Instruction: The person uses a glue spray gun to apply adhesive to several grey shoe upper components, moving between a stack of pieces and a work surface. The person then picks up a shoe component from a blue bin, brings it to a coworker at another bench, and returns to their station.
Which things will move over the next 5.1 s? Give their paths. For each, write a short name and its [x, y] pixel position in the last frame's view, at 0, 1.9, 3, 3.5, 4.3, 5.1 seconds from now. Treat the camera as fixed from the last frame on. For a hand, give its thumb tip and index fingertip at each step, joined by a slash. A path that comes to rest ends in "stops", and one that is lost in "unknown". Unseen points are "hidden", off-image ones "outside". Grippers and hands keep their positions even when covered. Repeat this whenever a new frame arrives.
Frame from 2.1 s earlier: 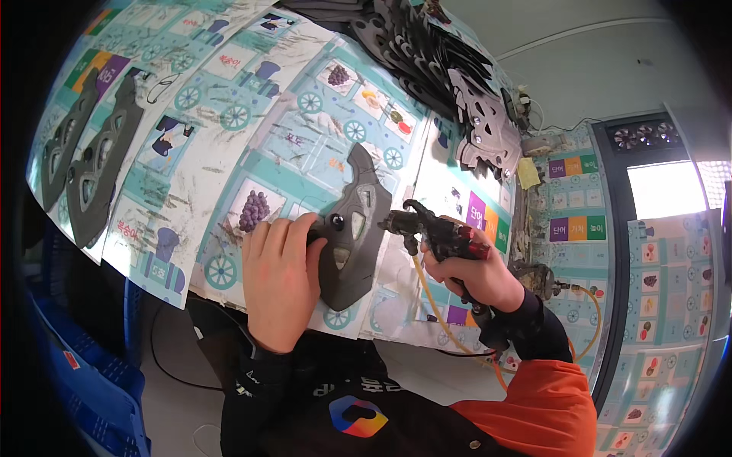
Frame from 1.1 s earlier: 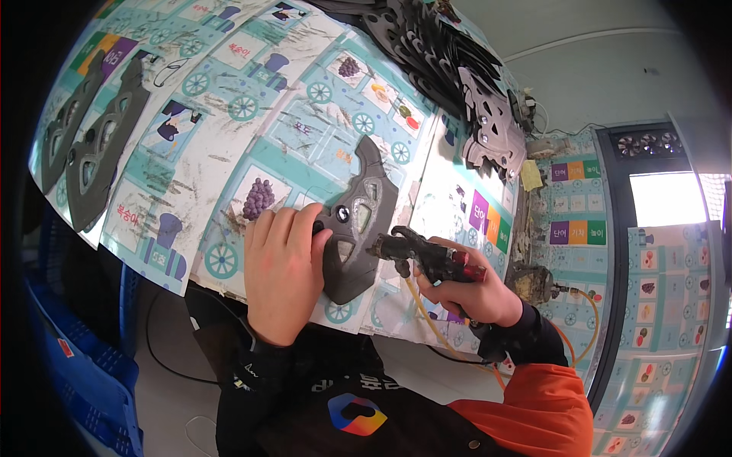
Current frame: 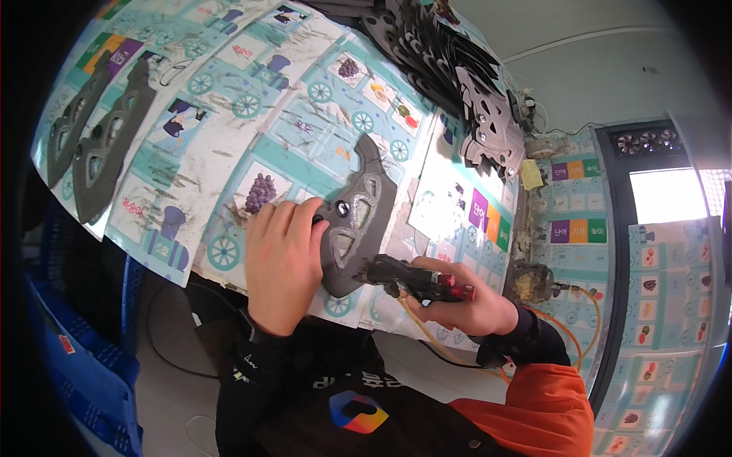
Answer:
glue spray gun: [419, 280] [473, 261] [464, 252] [464, 251] [492, 254] [425, 287]
grey shoe upper piece: [358, 219] hidden [115, 147] stops
grey shoe upper piece: hidden hidden [475, 113] [469, 107] [291, 207] [362, 228]
left hand: [322, 227]/[316, 203] outside [468, 135]/[455, 124] [470, 124]/[439, 113] [250, 209]/[252, 167] [317, 238]/[318, 206]
right hand: [424, 309]/[407, 280] [469, 278]/[479, 264] [457, 271]/[470, 264] [459, 269]/[469, 263] [487, 276]/[490, 261] [435, 314]/[416, 302]

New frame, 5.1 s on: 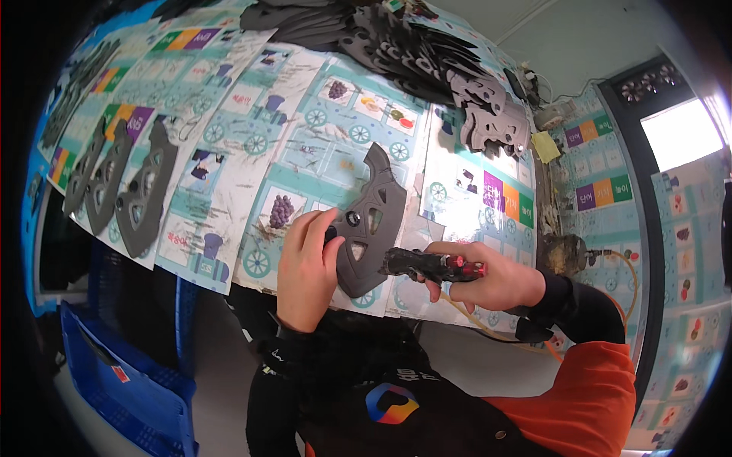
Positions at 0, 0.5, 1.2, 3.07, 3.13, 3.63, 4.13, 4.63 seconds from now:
glue spray gun: [435, 266] [423, 268] [425, 267] [445, 214] [446, 212] [448, 201] [438, 203] [445, 220]
left hand: [333, 239]/[328, 210] [341, 244]/[339, 224] [340, 245]/[339, 229] unknown
right hand: [449, 291]/[429, 282] [430, 293]/[417, 280] [434, 295]/[414, 269] [448, 245]/[442, 230] [448, 244]/[441, 228] [447, 233]/[437, 215] [435, 234]/[428, 215] [442, 250]/[435, 233]

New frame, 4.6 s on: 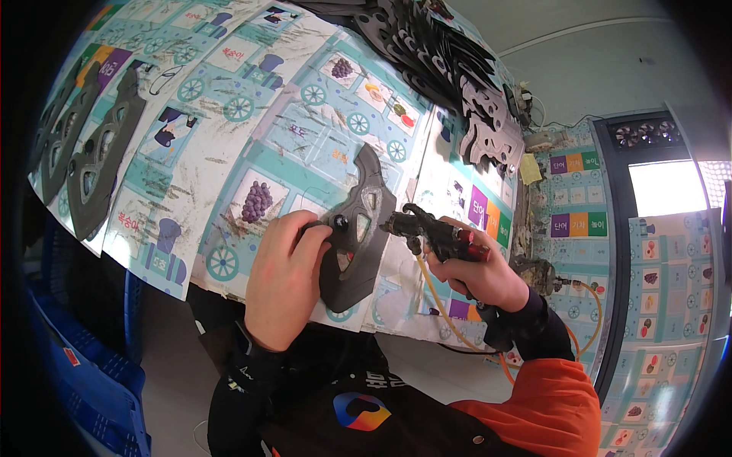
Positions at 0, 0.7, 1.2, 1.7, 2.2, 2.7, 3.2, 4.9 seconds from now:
glue spray gun: [443, 238] [431, 238] [429, 261] [417, 263] [411, 282] [461, 246] [477, 250] [496, 252]
grey shoe upper piece: hidden [356, 230] [358, 229] [357, 229] [358, 231] [370, 224] [207, 9] [199, 30]
right hand: [434, 269]/[428, 249] [429, 272]/[417, 250] [428, 296]/[414, 252] [419, 296]/[405, 252] [418, 310]/[402, 282] [466, 272]/[464, 242] [471, 270]/[485, 252] [490, 270]/[492, 256]

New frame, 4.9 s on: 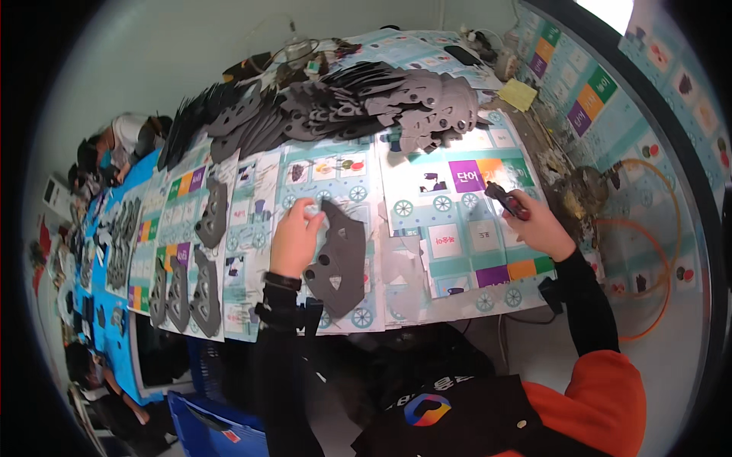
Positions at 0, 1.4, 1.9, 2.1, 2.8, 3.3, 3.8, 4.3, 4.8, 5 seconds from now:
glue spray gun: [508, 202] [392, 243] [391, 240] [396, 244] [387, 260] [383, 263] [365, 281] [362, 277] [368, 273] [371, 275]
grey shoe upper piece: [339, 260] [359, 254] [356, 251] [357, 253] [351, 258] [348, 261] [346, 261] [343, 262] [350, 255] [344, 258]
left hand: [322, 216]/[308, 205] [349, 274]/[355, 249] [355, 276]/[359, 251] [354, 281]/[357, 257] [336, 282]/[334, 261] [328, 286]/[320, 264] [334, 282]/[320, 260] [331, 285]/[325, 277] [331, 277]/[321, 267] [327, 279]/[317, 266]
right hand: [512, 222]/[509, 207] [427, 268]/[403, 253] [423, 266]/[405, 252] [429, 269]/[410, 256] [426, 281]/[401, 265] [424, 281]/[403, 272] [408, 296]/[388, 289] [411, 293]/[387, 285] stops

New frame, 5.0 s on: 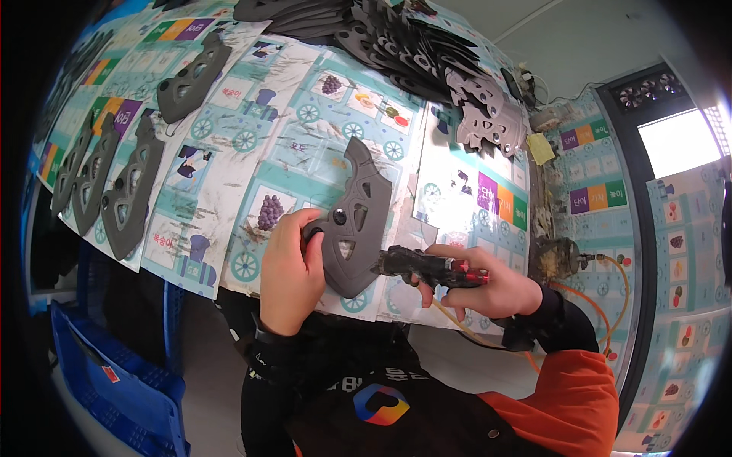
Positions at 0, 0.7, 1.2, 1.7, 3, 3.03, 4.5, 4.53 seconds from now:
glue spray gun: [435, 268] [426, 269] [413, 277] [439, 267] [480, 226] stops
grey shoe upper piece: [357, 221] [362, 224] [359, 224] [350, 224] [281, 239] [292, 240] [342, 278] [340, 277]
left hand: [320, 237]/[314, 216] [325, 238]/[321, 217] [327, 239]/[323, 216] [317, 241]/[316, 219] [249, 279]/[239, 246] [259, 279]/[253, 248] [335, 285]/[331, 278] [336, 285]/[331, 279]
right hand: [448, 299]/[417, 276] [435, 297]/[409, 279] [419, 302]/[400, 280] [456, 292]/[433, 269] [404, 234]/[405, 222] [416, 239]/[414, 228] [364, 297]/[363, 273] [360, 301]/[357, 284]

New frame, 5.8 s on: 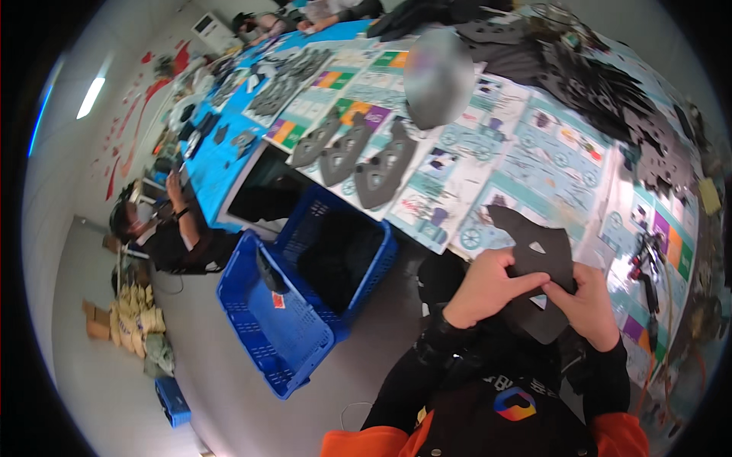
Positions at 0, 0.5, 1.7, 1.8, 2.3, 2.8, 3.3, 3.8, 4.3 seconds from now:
grey shoe upper piece: [538, 270] [524, 258] [531, 207] [532, 207] [534, 208] [544, 209] [558, 212] [559, 217] [569, 212]
small grey cutout scrap: hidden hidden [233, 267] [236, 274] [284, 281] [320, 282] [282, 254] [251, 229] [226, 207]
left hand: [542, 273]/[533, 271] [528, 257]/[521, 266] [231, 278]/[236, 269] [233, 283]/[238, 274] [278, 287]/[280, 280] [318, 285]/[319, 280] [154, 285]/[126, 283] [234, 268]/[224, 258] [218, 223]/[229, 209]
right hand: [547, 283]/[552, 283] [537, 278]/[537, 274] [544, 225]/[541, 213] [544, 226]/[542, 214] [551, 225]/[548, 216] [562, 226]/[558, 218] [571, 227]/[568, 221] [567, 233]/[566, 229] [583, 232]/[581, 226]

